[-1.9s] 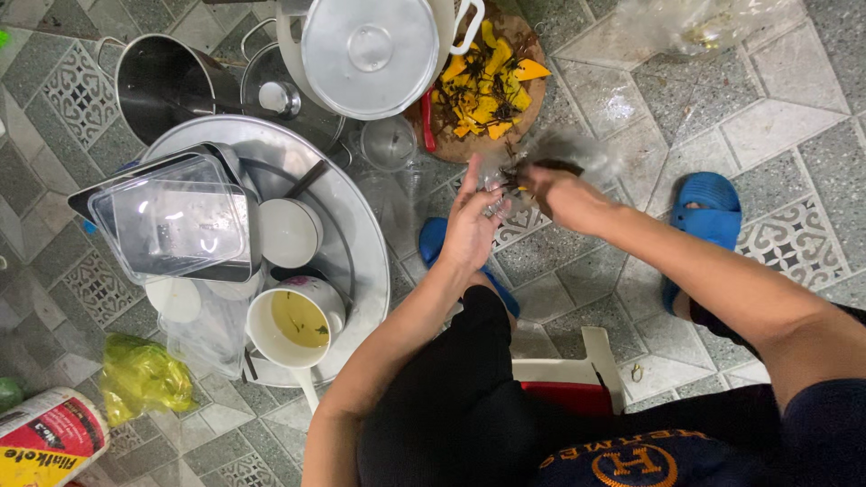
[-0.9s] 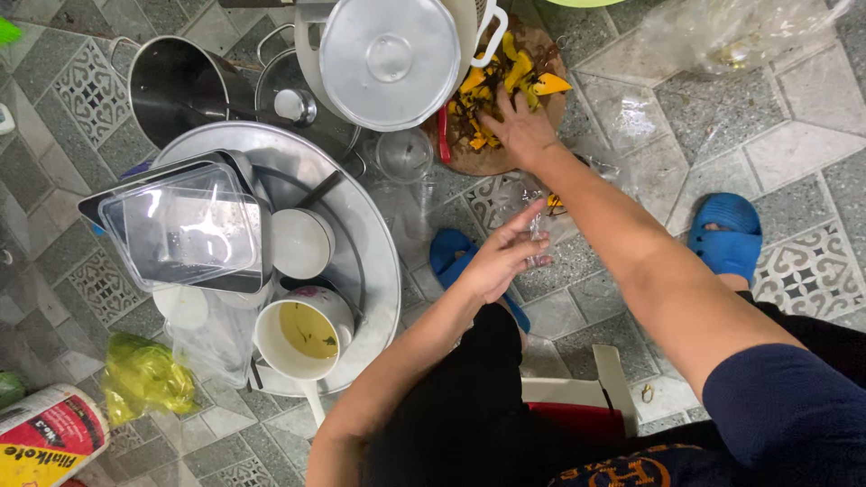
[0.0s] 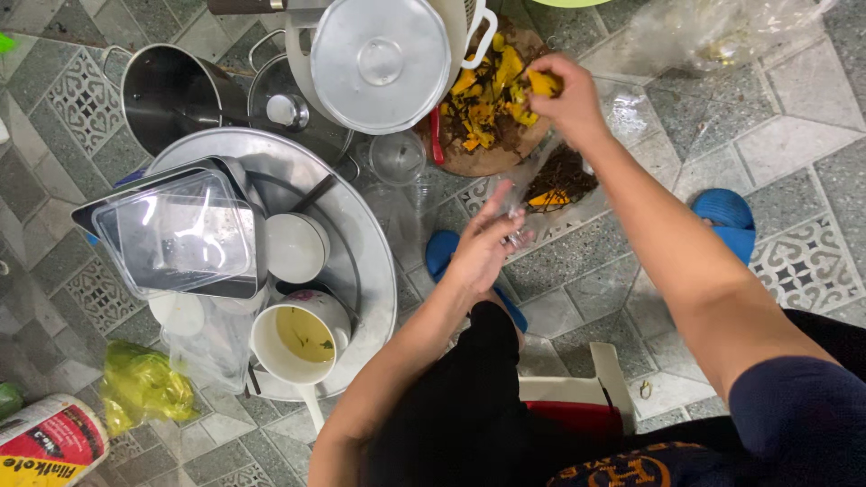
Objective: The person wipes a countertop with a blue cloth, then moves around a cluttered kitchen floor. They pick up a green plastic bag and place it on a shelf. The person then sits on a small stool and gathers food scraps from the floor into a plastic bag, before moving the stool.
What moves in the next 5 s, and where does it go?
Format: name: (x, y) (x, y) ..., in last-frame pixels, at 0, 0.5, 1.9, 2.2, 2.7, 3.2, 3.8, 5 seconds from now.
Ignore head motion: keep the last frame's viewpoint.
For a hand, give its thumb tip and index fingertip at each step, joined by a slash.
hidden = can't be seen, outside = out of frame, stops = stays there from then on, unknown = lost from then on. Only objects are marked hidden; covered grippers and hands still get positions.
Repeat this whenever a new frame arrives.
small clear plastic bag of scraps: (556, 183) (557, 182) (544, 186) (553, 179) (549, 181) (547, 184) (535, 188) (543, 172)
yellow and dark vegetable peels: (511, 92) (502, 92) (485, 97) (503, 93) (543, 190) (486, 97) stops
left hand: (518, 219)/(510, 181) (510, 219)/(503, 179) (510, 211)/(504, 175) (505, 212)/(500, 175) (503, 207)/(497, 174) (499, 207)/(497, 170) (495, 204)/(495, 173) (468, 156)/(493, 140)
right hand: (533, 102)/(530, 75) (582, 206)/(557, 195) (510, 95)/(509, 81) (524, 87)/(524, 75) (558, 192)/(560, 175) (562, 194)/(546, 181) (506, 118)/(525, 102) (503, 69)/(520, 38)

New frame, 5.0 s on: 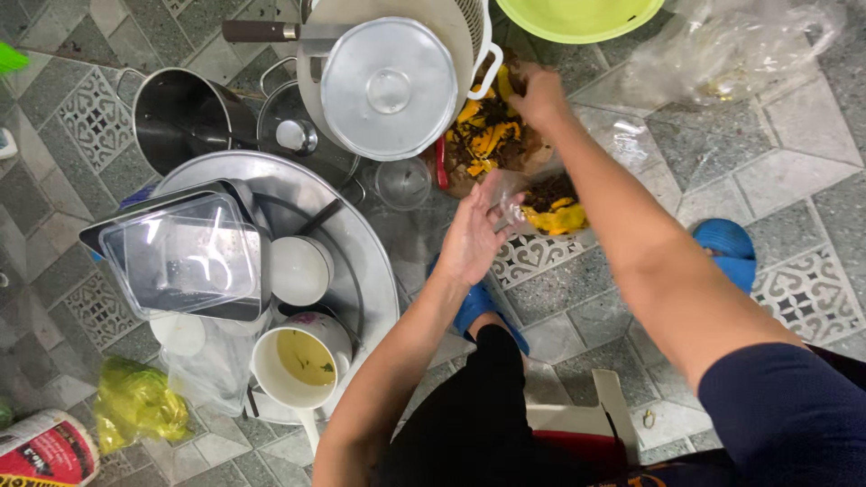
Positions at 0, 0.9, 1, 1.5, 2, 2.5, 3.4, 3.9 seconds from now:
yellow and dark vegetable peels: (490, 124) (479, 137) (478, 135) (477, 133) (529, 120) (479, 135) stops
left hand: (475, 189)/(499, 172) (479, 200)/(504, 183) (482, 200)/(504, 182) (481, 199)/(502, 181) (468, 196)/(491, 178) (470, 202)/(491, 181) (496, 215)/(511, 194) (494, 209)/(510, 187)
right hand: (509, 101)/(525, 72) (524, 146)/(513, 133) (515, 147)/(496, 125) (495, 139)/(492, 132) (529, 120)/(528, 104) (556, 216)/(548, 206) (481, 122)/(464, 107) (506, 132)/(503, 112)

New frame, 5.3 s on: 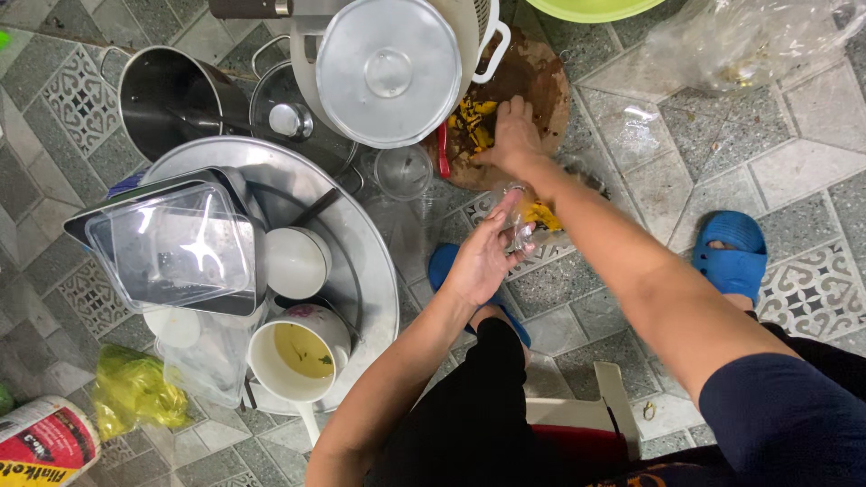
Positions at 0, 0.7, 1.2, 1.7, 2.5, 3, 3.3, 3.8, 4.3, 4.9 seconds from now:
small clear plastic bag of scraps: (541, 214) (534, 213) (555, 205) (557, 204) (563, 204) (550, 212) (543, 213) (543, 210) (529, 211) (537, 210)
yellow and dark vegetable peels: (476, 124) (479, 108) (507, 110) (528, 141) (567, 206) (553, 213) (545, 213) (544, 210) (522, 214) (539, 210)
left hand: (499, 215)/(516, 193) (490, 210)/(507, 186) (487, 207)/(503, 180) (461, 194)/(481, 172) (498, 216)/(511, 191) (502, 218)/(514, 196) (497, 216)/(508, 194) (492, 211)/(506, 188) (482, 210)/(496, 187) (484, 207)/(498, 186)
right hand: (479, 162)/(505, 111) (486, 148)/(496, 112) (519, 133)/(525, 105) (549, 169)/(554, 136) (558, 159)/(552, 149) (532, 136)/(536, 104) (509, 136)/(507, 112) (506, 150)/(526, 105) (470, 156)/(468, 120) (504, 138)/(495, 122)

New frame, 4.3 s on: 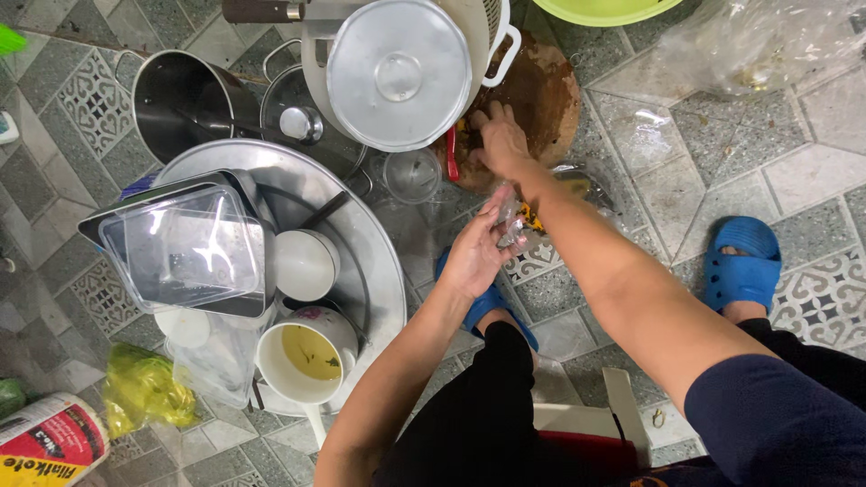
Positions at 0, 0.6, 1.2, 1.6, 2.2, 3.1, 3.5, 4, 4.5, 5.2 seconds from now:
small clear plastic bag of scraps: (539, 214) (546, 212) (561, 211) (561, 213) (544, 212) (534, 210) (556, 205) (564, 203) (545, 201) (562, 208)
yellow and dark vegetable peels: (532, 216) (548, 212) (561, 214) (561, 214) (546, 213) (532, 214) (557, 205) (565, 205) (547, 202) (565, 210)
left hand: (491, 212)/(505, 189) (493, 209)/(507, 188) (487, 207)/(501, 183) (487, 208)/(501, 184) (484, 208)/(499, 183) (481, 201)/(499, 180) (479, 200)/(495, 178) (477, 200)/(494, 178) (479, 200)/(495, 178) (503, 227)/(517, 206)
right hand: (478, 158)/(476, 121) (513, 140)/(504, 123) (556, 206)/(550, 195) (525, 156)/(524, 150) (487, 144)/(477, 125) (471, 151)/(467, 129) (504, 137)/(505, 126) (555, 177)/(542, 172) (488, 114)/(487, 87) (525, 167)/(526, 116)

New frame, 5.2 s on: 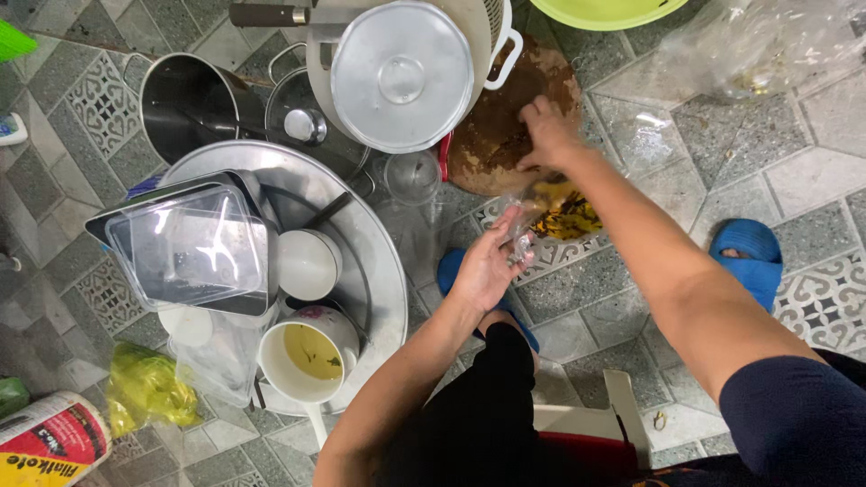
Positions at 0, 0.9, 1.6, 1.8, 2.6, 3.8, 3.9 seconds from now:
small clear plastic bag of scraps: (562, 210) (548, 217) (556, 213) (553, 214) (547, 220) (538, 219) (536, 219)
yellow and dark vegetable peels: (564, 211) (550, 218) (553, 215) (550, 215) (548, 221) (538, 220) (537, 219)
left hand: (503, 228)/(517, 207) (491, 214)/(504, 196) (478, 213)/(493, 191) (489, 219)/(503, 197) (493, 228)/(503, 207) (481, 216)/(491, 195) (481, 216)/(491, 196)
right hand: (526, 169)/(526, 119) (504, 155)/(496, 150) (562, 210)/(555, 198) (567, 206)/(557, 195) (512, 150)/(499, 137) (499, 163)/(486, 153) (502, 159)/(491, 149)

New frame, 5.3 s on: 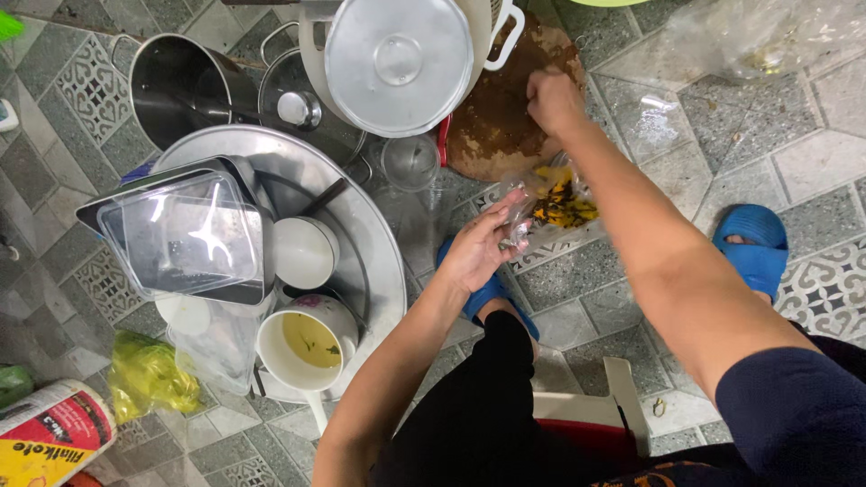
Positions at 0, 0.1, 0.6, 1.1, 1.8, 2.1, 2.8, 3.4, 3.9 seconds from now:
small clear plastic bag of scraps: (558, 200) (557, 199) (561, 202) (562, 200) (718, 147) (812, 96) (783, 112) stops
yellow and dark vegetable peels: (562, 200) (560, 199) (562, 203) (563, 201) (702, 147) (800, 96) (787, 110) stops
left hand: (503, 212)/(519, 193) (503, 211)/(518, 191) (501, 206)/(515, 187) (494, 203)/(508, 178) (821, 162)/(803, 140) (852, 94)/(823, 81) (736, 250)/(690, 163) (510, 269)/(493, 166) (297, 226)/(303, 165)
right hand: (536, 101)/(532, 92) (533, 100)/(525, 86) (530, 158)/(508, 144) (563, 186)/(564, 178) (756, 158)/(771, 140) outside outside (654, 280)/(651, 238) (544, 342)/(544, 311)

